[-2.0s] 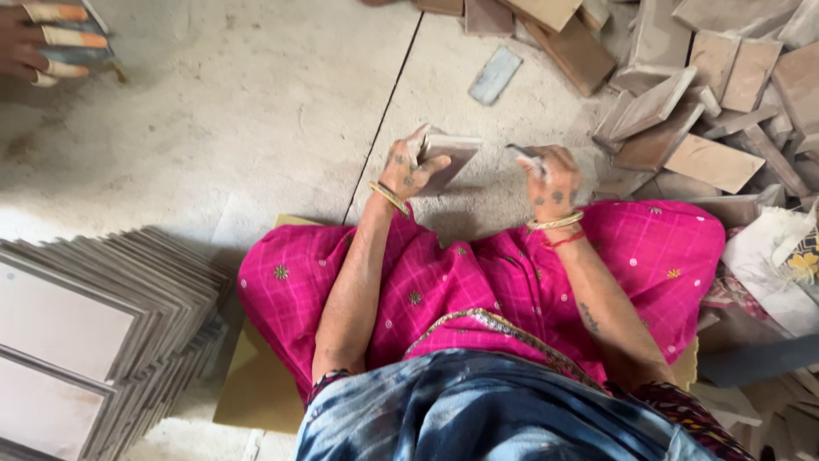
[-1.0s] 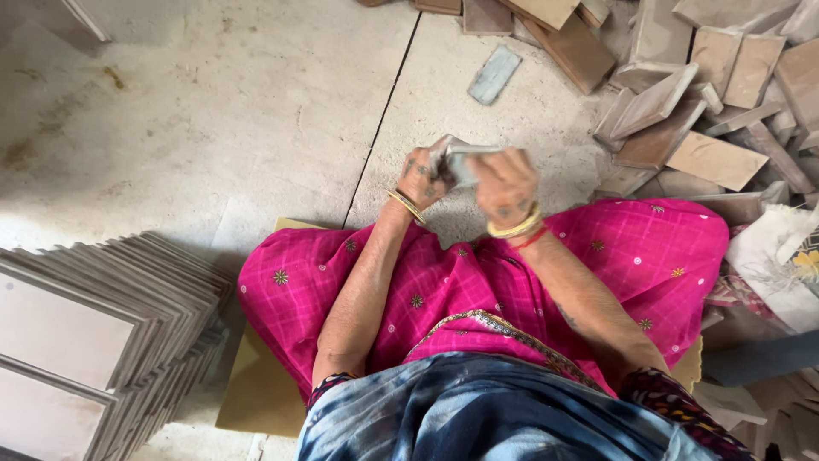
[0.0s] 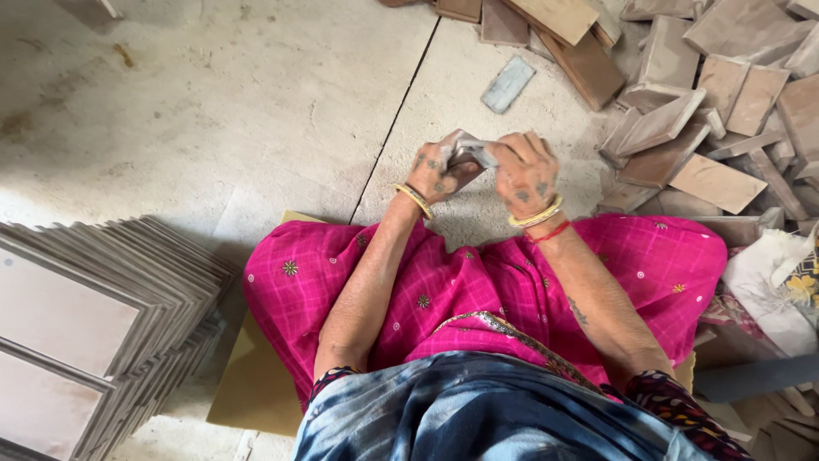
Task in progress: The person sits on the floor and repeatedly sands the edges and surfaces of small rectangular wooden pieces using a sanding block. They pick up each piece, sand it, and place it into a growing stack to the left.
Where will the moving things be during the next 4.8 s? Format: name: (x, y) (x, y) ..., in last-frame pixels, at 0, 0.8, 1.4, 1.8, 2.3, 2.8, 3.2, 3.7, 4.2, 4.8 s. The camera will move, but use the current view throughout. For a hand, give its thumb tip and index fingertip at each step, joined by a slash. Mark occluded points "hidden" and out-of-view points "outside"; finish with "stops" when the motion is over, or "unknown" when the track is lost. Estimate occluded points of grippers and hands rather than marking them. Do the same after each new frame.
small stack of brown rectangular pieces: (466, 161) (458, 171) (462, 165) (456, 169) (460, 162) (445, 177) (456, 163) (463, 160) (457, 161) (465, 159)
grey-blue sanding block: (482, 155) (460, 164) (478, 160) (455, 160) (541, 161) (461, 161) (519, 174) (494, 161) (479, 167) (511, 159)
left hand: (481, 166)/(477, 150) (469, 172)/(470, 142) (473, 171)/(472, 157) (473, 176)/(470, 157) (460, 165)/(455, 147) (448, 163)/(451, 165) (458, 164)/(456, 143) (466, 164)/(460, 147) (458, 170)/(459, 157) (464, 167)/(460, 146)
right hand: (501, 144)/(490, 143) (477, 152)/(467, 152) (490, 148)/(488, 148) (471, 156)/(462, 151) (533, 162)/(542, 155) (446, 157)/(445, 134) (516, 178)/(519, 161) (513, 168)/(500, 148) (489, 158)/(479, 152) (523, 155)/(517, 148)

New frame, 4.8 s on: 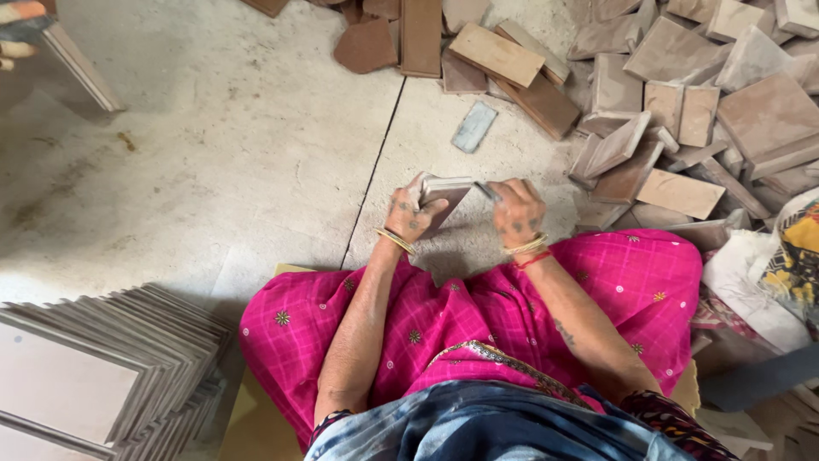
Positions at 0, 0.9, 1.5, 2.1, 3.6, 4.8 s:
small stack of brown rectangular pieces: (444, 197) (438, 201) (437, 197) (428, 206) (411, 212) (408, 218)
grey-blue sanding block: (488, 192) (457, 195) (526, 208) (479, 211) (399, 202) (398, 209)
left hand: (445, 205)/(438, 186) (447, 202)/(445, 192) (438, 193)/(429, 179) (406, 212)/(396, 177) (398, 218)/(399, 188) (379, 233)/(383, 192)
right hand: (497, 187)/(491, 182) (462, 192)/(455, 186) (512, 207)/(529, 205) (475, 213)/(480, 202) (410, 202)/(404, 197) (411, 204)/(405, 203)

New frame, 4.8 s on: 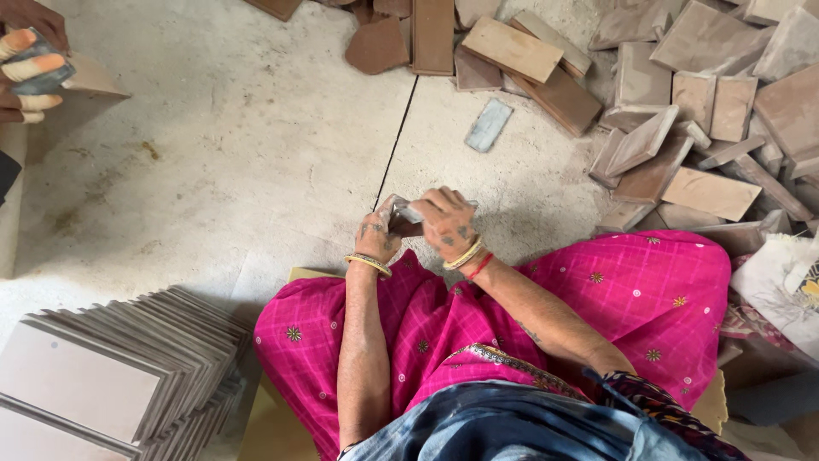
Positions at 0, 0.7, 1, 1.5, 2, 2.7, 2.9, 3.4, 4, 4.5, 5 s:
small stack of brown rectangular pieces: (422, 219) (431, 210) (433, 213) (422, 217) (428, 211) (434, 209) (431, 208) (440, 208) (429, 211) (434, 207) (436, 213)
grey-blue sanding block: (411, 211) (403, 211) (470, 203) (411, 212) (482, 200) (486, 203) (455, 200) (477, 204) (466, 203) (480, 204) (392, 202)
left hand: (393, 234)/(397, 193) (406, 226)/(398, 193) (412, 222)/(391, 187) (402, 229)/(396, 204) (403, 217)/(385, 186) (410, 213)/(406, 186) (413, 215)/(403, 180) (416, 214)/(401, 176) (411, 216)/(401, 188) (414, 213)/(405, 186) (402, 211)/(404, 191)
right hand: (423, 206)/(418, 204) (419, 217)/(408, 210) (479, 202)/(467, 198) (418, 201)/(417, 207) (473, 201)/(477, 195) (481, 200)/(485, 197) (447, 193)/(451, 196) (472, 201)/(476, 200) (467, 195)/(464, 195) (478, 201)/(479, 198) (394, 202)/(400, 198)

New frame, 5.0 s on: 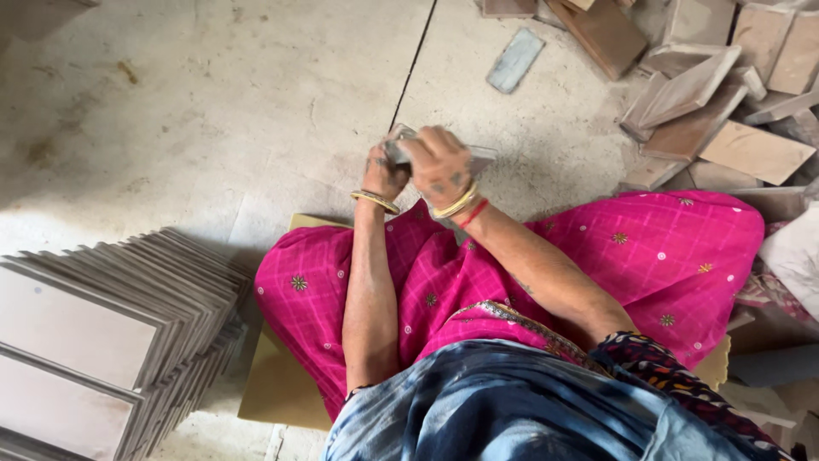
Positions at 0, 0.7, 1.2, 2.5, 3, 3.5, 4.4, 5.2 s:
small stack of brown rectangular pieces: (448, 160) (450, 159) (444, 157) (444, 158) (443, 165) (438, 164) (409, 167) (483, 147)
grey-blue sanding block: (402, 146) (403, 150) (485, 159) (426, 152) (491, 154) (428, 164) (509, 152) (523, 136)
left hand: (411, 156)/(414, 134) (409, 159)/(412, 142) (427, 159)/(419, 135) (412, 169)/(411, 137) (430, 171)/(414, 145) (422, 175)/(419, 154) (452, 169)/(456, 143) (485, 151)/(476, 131)
right hand: (404, 146)/(411, 142) (407, 146)/(409, 149) (490, 159)/(484, 152) (431, 160)/(432, 131) (490, 157)/(494, 134) (441, 159)/(418, 144) (502, 151)/(502, 150) (518, 142)/(526, 110)

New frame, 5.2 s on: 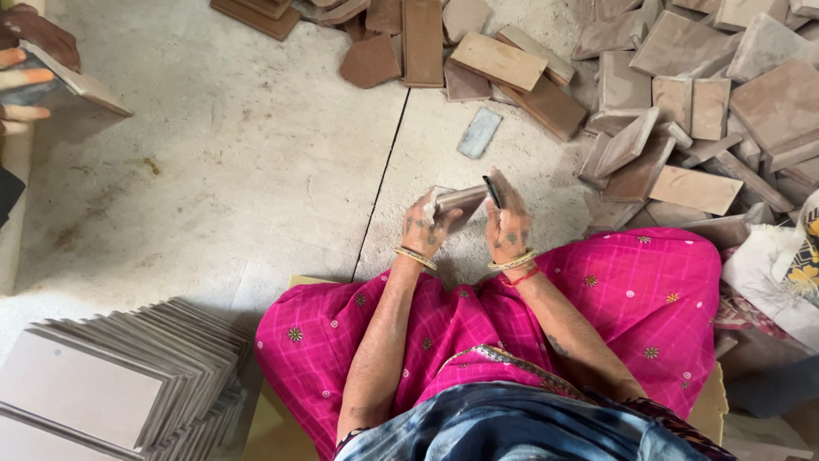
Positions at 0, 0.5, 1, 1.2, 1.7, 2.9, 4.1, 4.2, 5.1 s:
small stack of brown rectangular pieces: (461, 205) (453, 229) (455, 227) (471, 210) (448, 201) (460, 202) (446, 207) (452, 208) (460, 215)
grey-blue sanding block: (493, 192) (458, 216) (457, 223) (519, 184) (502, 197) (454, 214) (498, 190) (490, 190) (466, 197)
left hand: (463, 208)/(453, 192) (460, 218)/(459, 203) (462, 228)/(459, 199) (470, 211)/(456, 192) (448, 201)/(439, 184) (447, 216)/(452, 187) (447, 202)/(437, 183) (451, 203)/(441, 186) (464, 213)/(462, 203)
right hand: (489, 197)/(493, 171) (463, 221)/(451, 197) (457, 221)/(449, 201) (516, 196)/(517, 180) (513, 200)/(507, 189) (467, 211)/(456, 205) (489, 191)/(497, 184) (486, 190)/(491, 184) (471, 190)/(470, 189)

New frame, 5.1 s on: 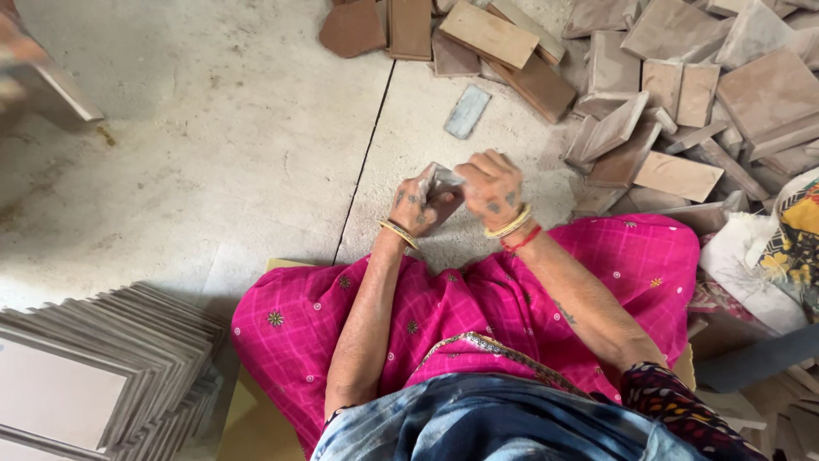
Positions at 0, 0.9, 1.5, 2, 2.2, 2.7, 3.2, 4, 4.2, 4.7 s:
small stack of brown rectangular pieces: (445, 197) (449, 192) (439, 194) (441, 199) (442, 201) (438, 200) (439, 201) (429, 206) (435, 206) (431, 186)
grey-blue sanding block: (453, 178) (487, 177) (470, 183) (438, 194) (470, 189) (467, 189) (465, 189) (433, 195) (440, 196) (510, 191)
left hand: (450, 195)/(448, 185) (446, 193)/(434, 181) (439, 193)/(428, 169) (425, 205)/(429, 166) (444, 200)/(438, 180) (441, 198)/(436, 185) (438, 199)/(438, 184) (440, 209)/(443, 182) (444, 212)/(443, 183) (429, 183)/(417, 164)
right hand: (458, 172)/(457, 170) (492, 167)/(485, 172) (485, 187)/(475, 176) (448, 191)/(441, 182) (482, 191)/(472, 179) (471, 181)/(463, 179) (468, 185)/(464, 182) (446, 201)/(443, 194) (456, 196)/(448, 186) (498, 190)/(509, 187)

